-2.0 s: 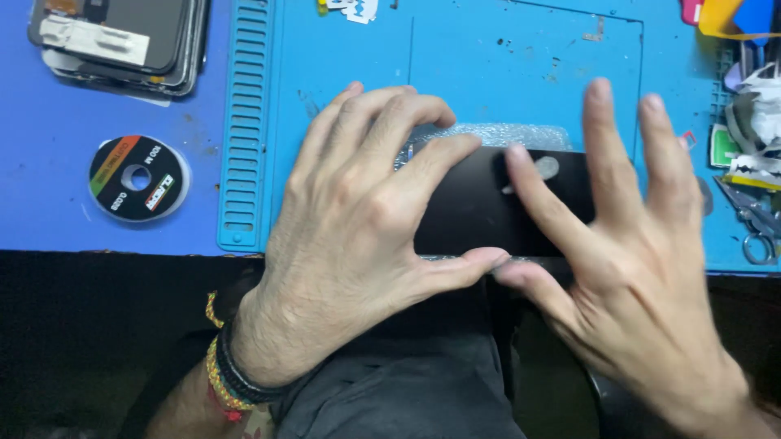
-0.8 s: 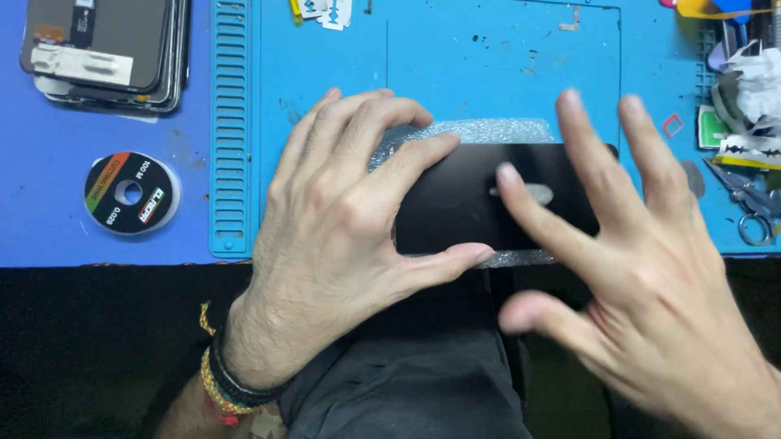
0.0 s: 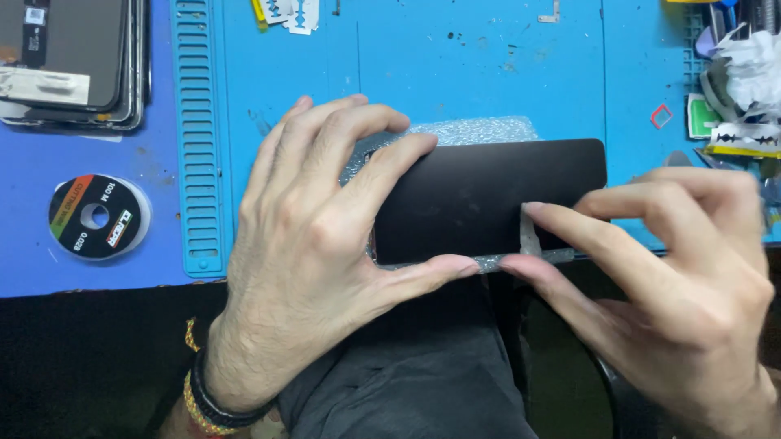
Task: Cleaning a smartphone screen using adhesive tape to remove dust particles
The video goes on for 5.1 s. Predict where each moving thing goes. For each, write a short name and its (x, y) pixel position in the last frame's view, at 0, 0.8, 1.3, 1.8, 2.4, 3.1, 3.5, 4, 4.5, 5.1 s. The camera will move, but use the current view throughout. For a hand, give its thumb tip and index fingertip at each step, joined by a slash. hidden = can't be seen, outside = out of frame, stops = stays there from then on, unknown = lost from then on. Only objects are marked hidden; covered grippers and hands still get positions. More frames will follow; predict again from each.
black smartphone screen panel: (488, 200) (506, 195) (512, 190) (496, 195) (489, 196) (487, 198) (492, 196) (495, 196) (498, 195) (489, 198)
small grayish wad of adhesive tape: (528, 233) (570, 212) (602, 158) (552, 153) (541, 133) (536, 137) (545, 147) (554, 161) (546, 163) (535, 201)
left hand: (485, 259)/(424, 140) (493, 260)/(450, 134) (529, 258)/(498, 128) (521, 263)/(494, 128) (535, 250)/(490, 125) (535, 248)/(489, 130) (520, 261)/(487, 133) (517, 266)/(493, 132) (523, 265)/(494, 133) (515, 271)/(480, 146)
right hand: (508, 252)/(537, 205) (578, 233)/(584, 197) (614, 159)/(611, 131) (544, 214)/(549, 145) (503, 249)/(509, 121) (499, 227)/(516, 125) (535, 232)/(536, 152) (555, 246)/(542, 176) (554, 161)/(556, 149) (519, 307)/(523, 194)

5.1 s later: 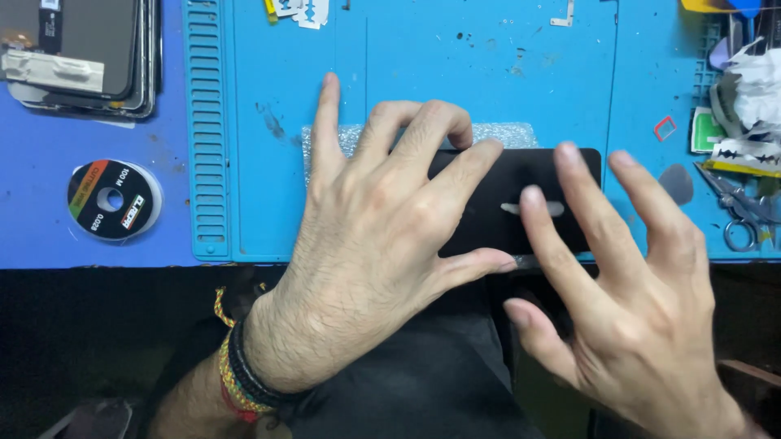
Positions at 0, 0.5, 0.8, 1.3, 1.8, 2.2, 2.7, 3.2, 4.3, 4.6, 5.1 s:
black smartphone screen panel: (491, 202) (493, 205) (492, 206) (491, 204) (494, 206) (498, 208) (502, 208) (500, 208) (509, 208) (502, 209) (490, 209)
small grayish wad of adhesive tape: (535, 209) (526, 225) (525, 234) (557, 219) (528, 162) (546, 185) (552, 189) (548, 203) (604, 233) (559, 211) (529, 163)
left hand: (510, 272)/(486, 153) (507, 275)/(482, 154) (507, 273)/(486, 156) (509, 274)/(486, 153) (513, 267)/(489, 157) (515, 269)/(483, 157) (520, 263)/(494, 150) (521, 268)/(490, 151) (532, 273)/(498, 147) (522, 270)/(484, 154) (503, 280)/(471, 157)
right hand: (509, 308)/(525, 200) (498, 333)/(505, 219) (505, 330)/(503, 233) (556, 225)/(541, 218) (520, 230)/(503, 163) (542, 266)/(528, 195) (521, 257)/(537, 183) (534, 273)/(531, 213) (603, 231)/(637, 212) (573, 207)/(568, 197) (584, 169)/(543, 168)

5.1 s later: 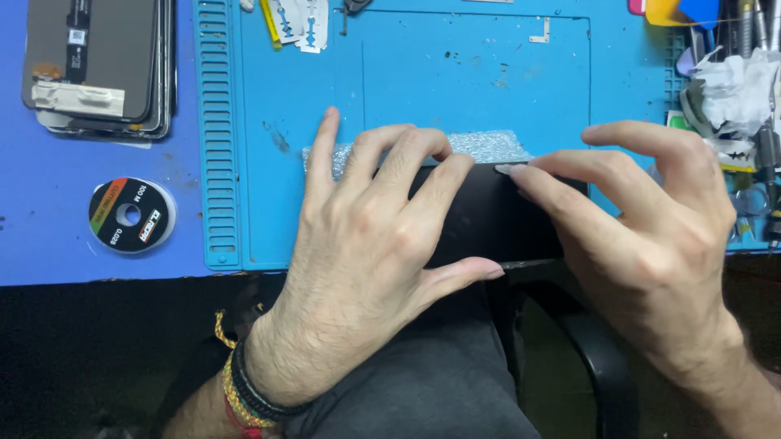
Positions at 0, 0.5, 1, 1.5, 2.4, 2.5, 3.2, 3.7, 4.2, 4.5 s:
black smartphone screen panel: (478, 213) (476, 215) (476, 215) (476, 215) (483, 215) (483, 214) (505, 212) (463, 199) stops
small grayish wad of adhesive tape: (511, 169) (520, 181) (519, 189) (520, 192) (530, 225) (532, 223) (609, 194) (526, 201) (501, 211) (508, 217)
left hand: (495, 280)/(458, 166) (491, 279)/(453, 166) (497, 278)/(457, 166) (497, 273)/(457, 166) (498, 276)/(462, 168) (503, 276)/(462, 163) (498, 278)/(468, 170) (490, 272)/(444, 129) (468, 260)/(444, 148) (470, 260)/(443, 148)
right hand: (560, 172)/(524, 174) (479, 292)/(504, 159) (472, 291)/(497, 187) (487, 273)/(503, 195) (533, 259)/(529, 240) (557, 235)/(563, 232) (631, 192)/(618, 173) (550, 186)/(533, 183) (490, 275)/(488, 208) (504, 268)/(500, 222)

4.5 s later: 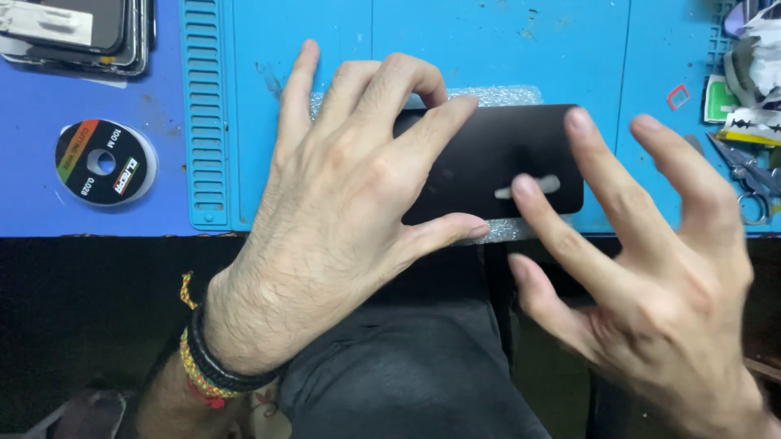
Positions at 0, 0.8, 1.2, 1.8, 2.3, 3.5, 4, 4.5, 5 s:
black smartphone screen panel: (476, 163) (473, 162) (477, 164) (478, 167) (488, 171) (481, 167) (461, 176) (436, 175) (430, 175)
small grayish wad of adhesive tape: (530, 188) (536, 200) (537, 182) (564, 219) (592, 198) (546, 196) (535, 213) (452, 182) (446, 191)
left hand: (483, 234)/(464, 104) (482, 241)/(463, 105) (485, 243)/(469, 105) (486, 249)/(469, 107) (493, 254)/(491, 54) (452, 237)/(462, 73) (461, 256)/(405, 44) (424, 249)/(356, 59) (423, 254)/(353, 68)
right hand: (521, 244)/(520, 193) (529, 257)/(529, 209) (521, 237)/(530, 186) (557, 219)/(570, 208) (603, 209)/(613, 194) (529, 251)/(526, 199) (547, 205)/(537, 201) (453, 270)/(442, 191) (458, 267)/(434, 204)

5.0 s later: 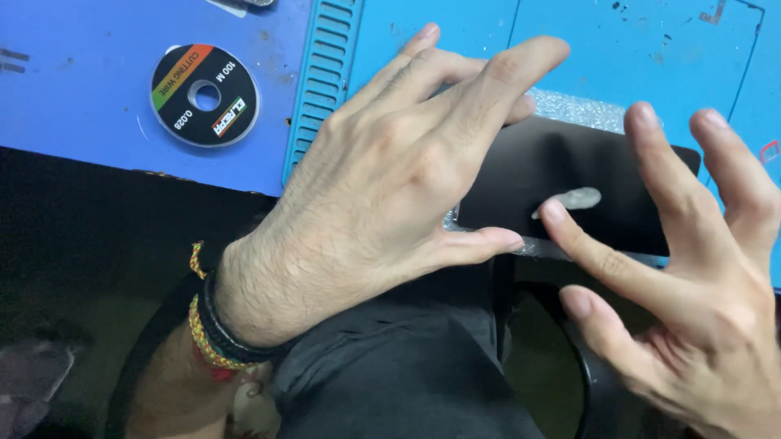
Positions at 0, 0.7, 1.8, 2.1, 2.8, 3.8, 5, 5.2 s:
black smartphone screen panel: (574, 183) (582, 184) (592, 185) (600, 185) (626, 186) (584, 185) (578, 184) (574, 178)
small grayish wad of adhesive tape: (570, 201) (551, 171) (579, 206) (581, 208) (652, 237) (592, 209) (625, 240) (578, 228)
left hand: (514, 261)/(554, 55) (515, 258)/(561, 63) (514, 266)/(565, 64) (515, 261)/(570, 68) (547, 247)/(580, 60) (509, 269)/(552, 97) (508, 277)/(537, 109) (512, 268)/(530, 108)
right hand: (570, 281)/(549, 212) (512, 267)/(522, 187) (594, 304)/(586, 229) (613, 233)/(624, 191) (667, 245)/(667, 214) (536, 281)/(581, 179) (633, 270)/(603, 245) (581, 249)/(556, 231)

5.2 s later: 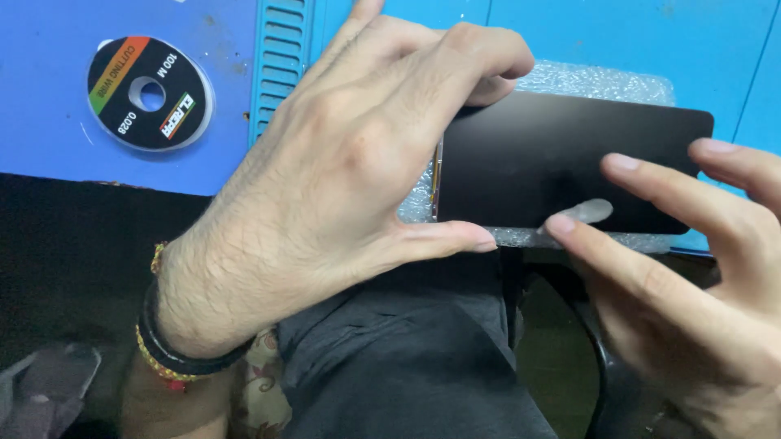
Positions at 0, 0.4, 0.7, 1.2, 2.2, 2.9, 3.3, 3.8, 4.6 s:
black smartphone screen panel: (570, 161) (572, 162) (571, 160) (583, 161) (580, 167) (568, 166) (567, 165) (571, 158) (596, 158)
small grayish wad of adhesive tape: (581, 216) (579, 201) (557, 183) (564, 186) (697, 273) (561, 197) (561, 211) (542, 183) (545, 186)
left hand: (506, 265)/(509, 80) (509, 266)/(513, 82) (512, 261)/(516, 78) (509, 261)/(516, 79) (505, 271)/(517, 64) (495, 236)/(513, 57) (497, 245)/(510, 72) (497, 243)/(509, 66) (500, 251)/(530, 56)
right hand: (585, 239)/(556, 220) (572, 261)/(552, 213) (562, 258)/(541, 211) (551, 272)/(540, 211) (662, 275)/(681, 213) (586, 201)/(531, 199) (554, 283)/(536, 205) (548, 271)/(525, 208) (554, 283)/(540, 212)

